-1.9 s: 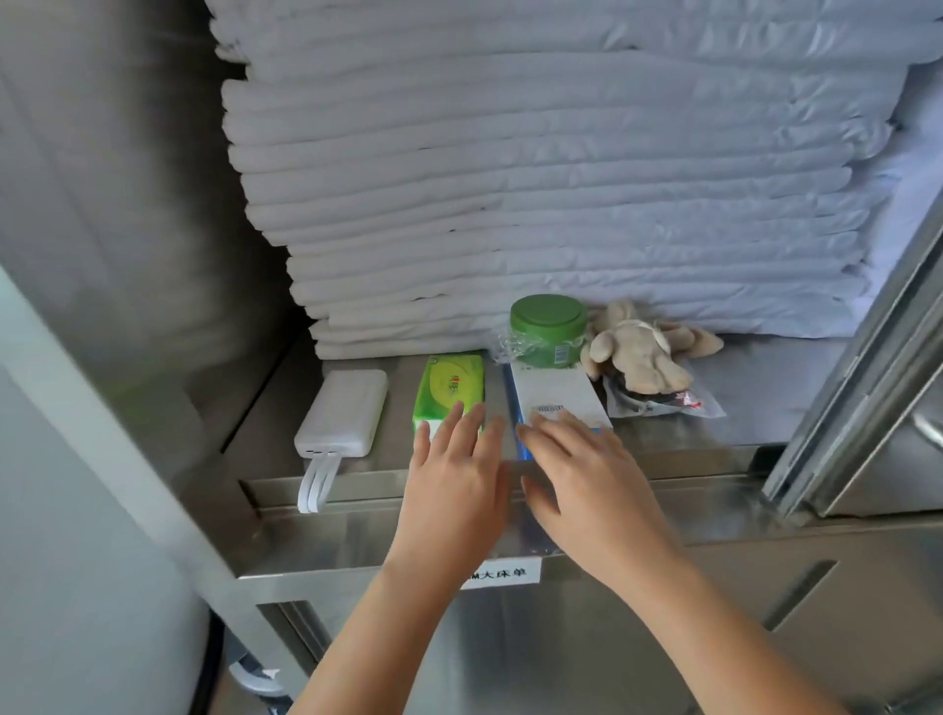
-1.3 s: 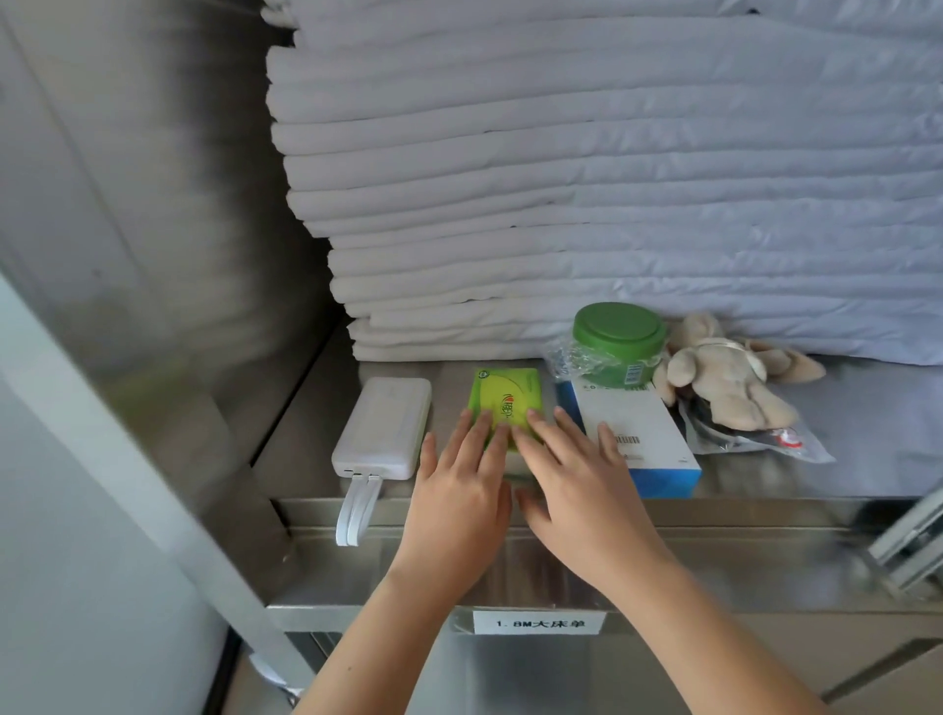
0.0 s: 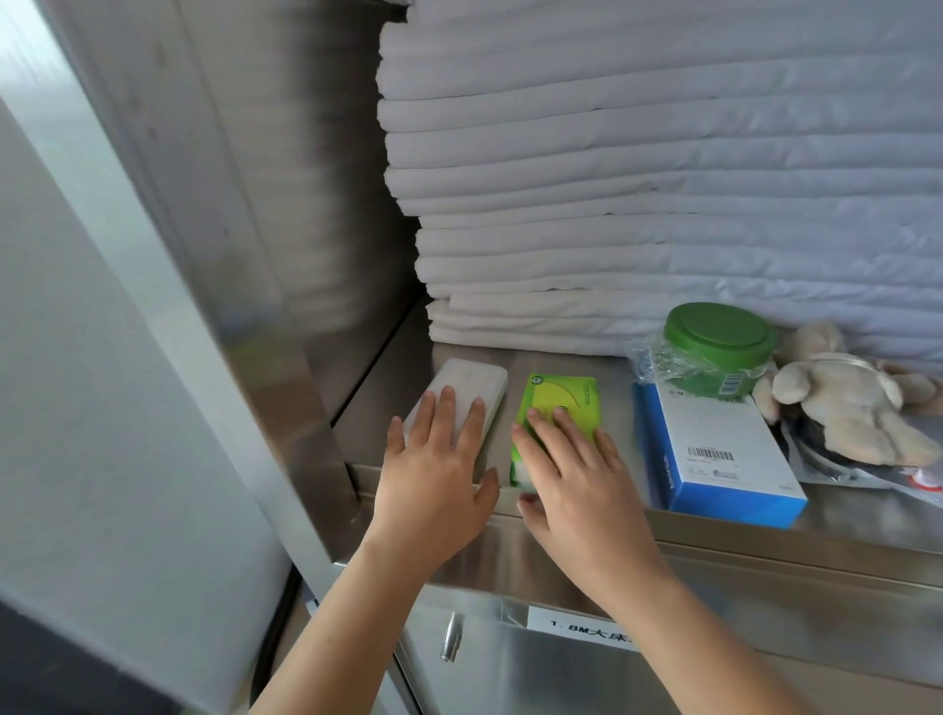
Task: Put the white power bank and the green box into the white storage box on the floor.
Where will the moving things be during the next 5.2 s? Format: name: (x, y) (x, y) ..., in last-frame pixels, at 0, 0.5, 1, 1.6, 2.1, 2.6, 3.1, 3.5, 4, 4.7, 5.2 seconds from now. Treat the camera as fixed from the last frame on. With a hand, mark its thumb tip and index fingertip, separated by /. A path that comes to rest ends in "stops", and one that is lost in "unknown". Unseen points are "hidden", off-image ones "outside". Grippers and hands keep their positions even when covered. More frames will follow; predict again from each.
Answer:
white power bank: (458, 405) (458, 405) (455, 431) (456, 438) (454, 533) (356, 683) outside outside outside outside outside
green tissue pack: (558, 422) (558, 422) (555, 432) (565, 436) (596, 502) (526, 649) outside outside outside outside outside
left hand: (479, 494)/(464, 424) (460, 534)/(461, 454) (433, 491)/(458, 477) (419, 517)/(446, 458) (405, 599)/(446, 534) outside/(337, 701) outside outside outside outside outside
right hand: (534, 513)/(527, 439) (544, 509)/(531, 446) (552, 515)/(527, 454) (560, 517)/(534, 458) (590, 600)/(558, 530) outside/(471, 687) outside outside outside outside outside

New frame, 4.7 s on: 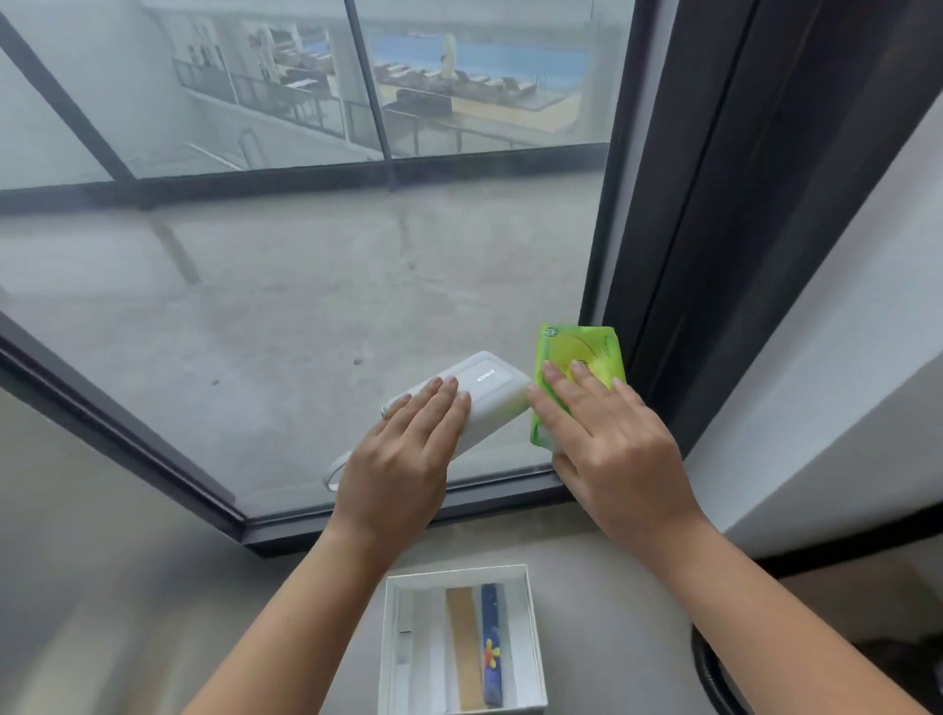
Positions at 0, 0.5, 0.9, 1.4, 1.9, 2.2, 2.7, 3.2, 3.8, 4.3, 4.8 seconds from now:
white power bank: (458, 402) (449, 516) (438, 569) (425, 614) (437, 640) (446, 633) (455, 620) (460, 621) (469, 624) (460, 652) (460, 652)
green tissue pack: (578, 379) (511, 513) (491, 554) (471, 599) (473, 636) (487, 633) (505, 634) (506, 638) (506, 638) (469, 635) (460, 626)
left hand: (423, 430)/(451, 395) (425, 523)/(443, 499) (418, 568)/(434, 545) (408, 615)/(420, 594) (427, 648)/(441, 629) (429, 663)/(446, 632) (441, 662)/(452, 630) (463, 631)/(458, 595) (472, 642)/(476, 609) (434, 660)/(435, 642) (413, 675)/(420, 648)
right hand: (575, 438)/(542, 388) (514, 522)/(497, 501) (499, 554)/(483, 536) (485, 603)/(465, 586) (485, 654)/(465, 638) (498, 656)/(478, 636) (515, 666)/(493, 640) (518, 677)/(496, 648) (517, 680)/(494, 647) (488, 672)/(463, 641) (482, 674)/(460, 640)

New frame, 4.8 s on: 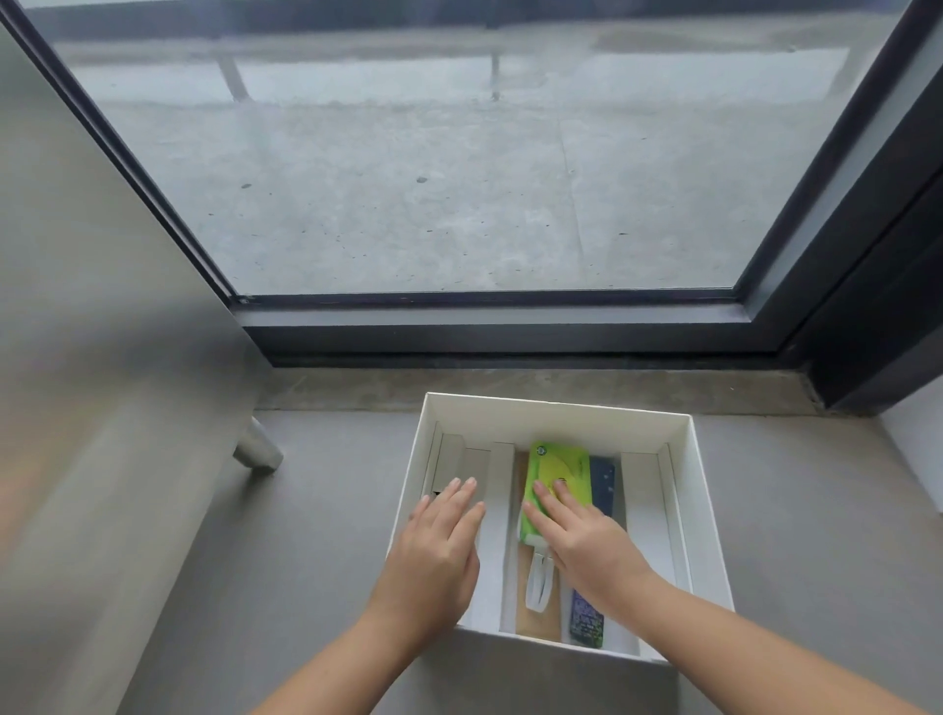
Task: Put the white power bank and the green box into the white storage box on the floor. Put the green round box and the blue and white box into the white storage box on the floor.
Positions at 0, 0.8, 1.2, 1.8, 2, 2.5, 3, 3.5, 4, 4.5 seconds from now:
green tissue pack: (557, 488) (609, 478) (609, 478) (609, 478) (609, 478) (609, 478) hidden hidden hidden hidden
left hand: (453, 557)/(473, 514) (522, 495)/(541, 448) (602, 390)/(620, 323) unknown
right hand: (574, 590)/(540, 524) (633, 540)/(615, 478) (737, 409)/(739, 327) unknown

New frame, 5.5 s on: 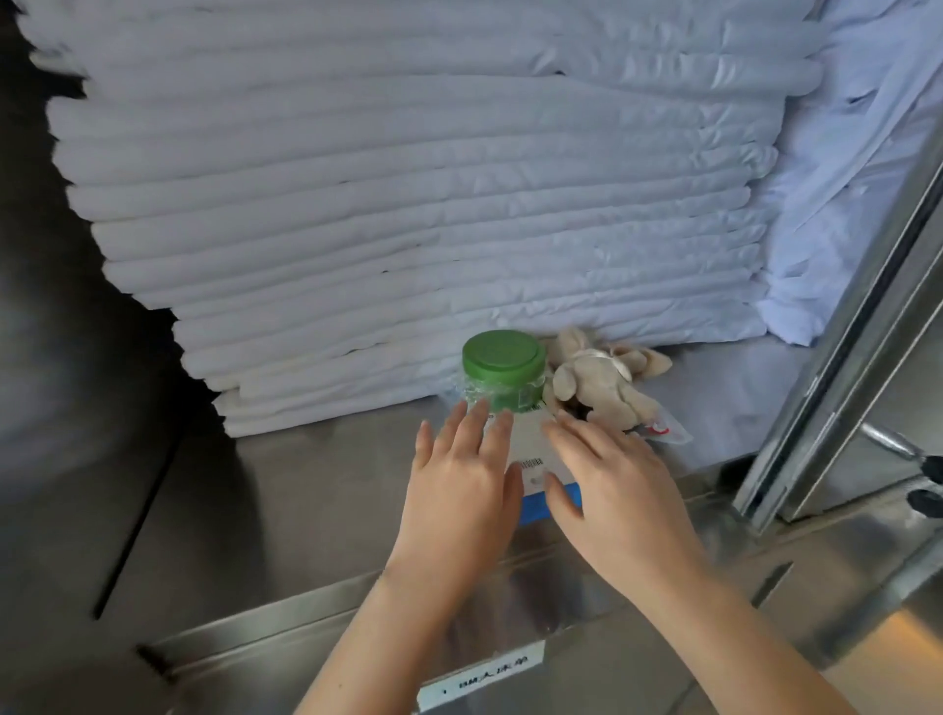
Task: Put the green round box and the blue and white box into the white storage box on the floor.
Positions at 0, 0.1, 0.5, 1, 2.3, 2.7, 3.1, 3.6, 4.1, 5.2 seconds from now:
round green jar: (504, 369) (504, 369) (504, 369) (503, 366) (474, 386) (394, 462) (384, 499) (394, 507) (416, 518) (406, 565)
blue and white box: (533, 463) (533, 463) (533, 463) (533, 463) (533, 463) (533, 463) (533, 463) (533, 463) (519, 437) (514, 464)
left hand: (499, 487)/(491, 430) (500, 472)/(493, 415) (494, 430)/(485, 374) (509, 409)/(489, 349) (506, 431)/(487, 361) (434, 509)/(409, 430) (427, 546)/(389, 464) (412, 621)/(391, 493) (441, 623)/(430, 500) (433, 661)/(421, 529)
right hand: (554, 492)/(554, 439) (549, 478)/(549, 425) (536, 421)/(531, 366) (524, 420)/(513, 347) (523, 458)/(517, 373) (445, 510)/(427, 416) (442, 568)/(427, 467) (480, 540)/(464, 443) (545, 560)/(517, 472) (551, 555)/(515, 502)

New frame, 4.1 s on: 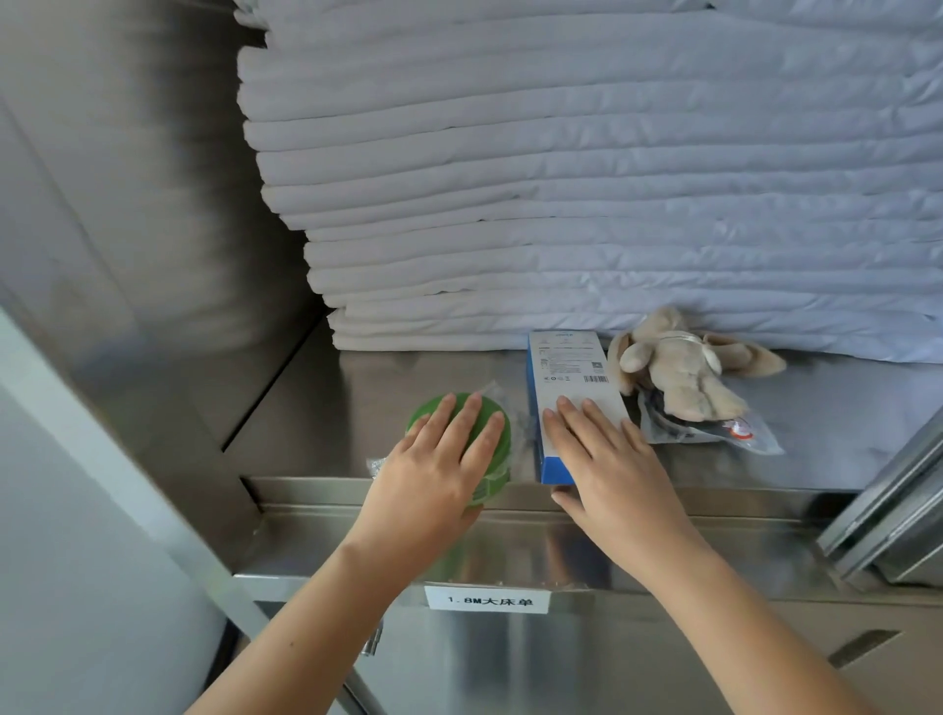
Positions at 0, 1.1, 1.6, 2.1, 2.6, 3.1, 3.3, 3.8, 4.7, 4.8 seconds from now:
round green jar: (458, 447) (436, 481) (306, 673) outside hidden hidden hidden outside outside outside
blue and white box: (578, 404) (567, 430) (455, 560) outside hidden hidden hidden outside outside outside
left hand: (460, 541)/(474, 435) (440, 564)/(452, 451) outside/(344, 597) outside unknown
right hand: (573, 524)/(565, 435) (573, 517)/(545, 454) (486, 639)/(436, 578) outside unknown

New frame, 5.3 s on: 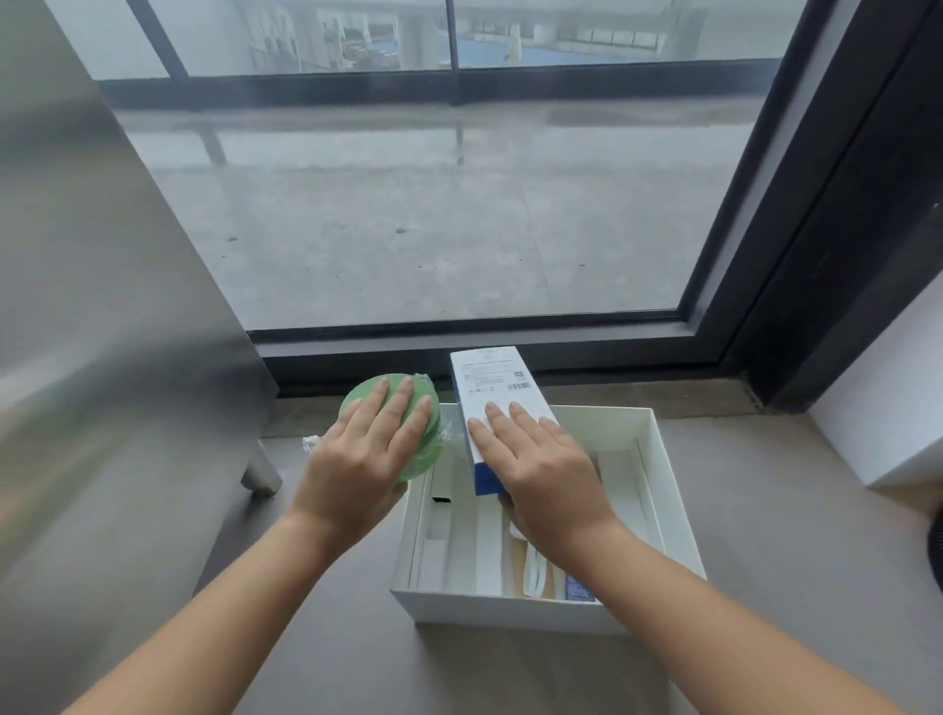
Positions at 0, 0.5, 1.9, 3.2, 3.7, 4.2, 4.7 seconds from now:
round green jar: (392, 426) (375, 467) (331, 515) (338, 519) (401, 502) (470, 487) (463, 486)
blue and white box: (502, 416) (469, 467) (469, 497) (477, 532) stops
left hand: (389, 467)/(418, 397) (373, 522)/(391, 448) (321, 571)/(346, 492) (328, 577)/(354, 496) (394, 560)/(418, 482) (447, 558)/(483, 478) (452, 532)/(467, 487)
right hand: (516, 494)/(486, 434) (497, 539)/(463, 482) (501, 597)/(472, 531) (422, 574)/(419, 484) (490, 555)/(489, 465) (519, 544)/(522, 450) (509, 556)/(505, 471)

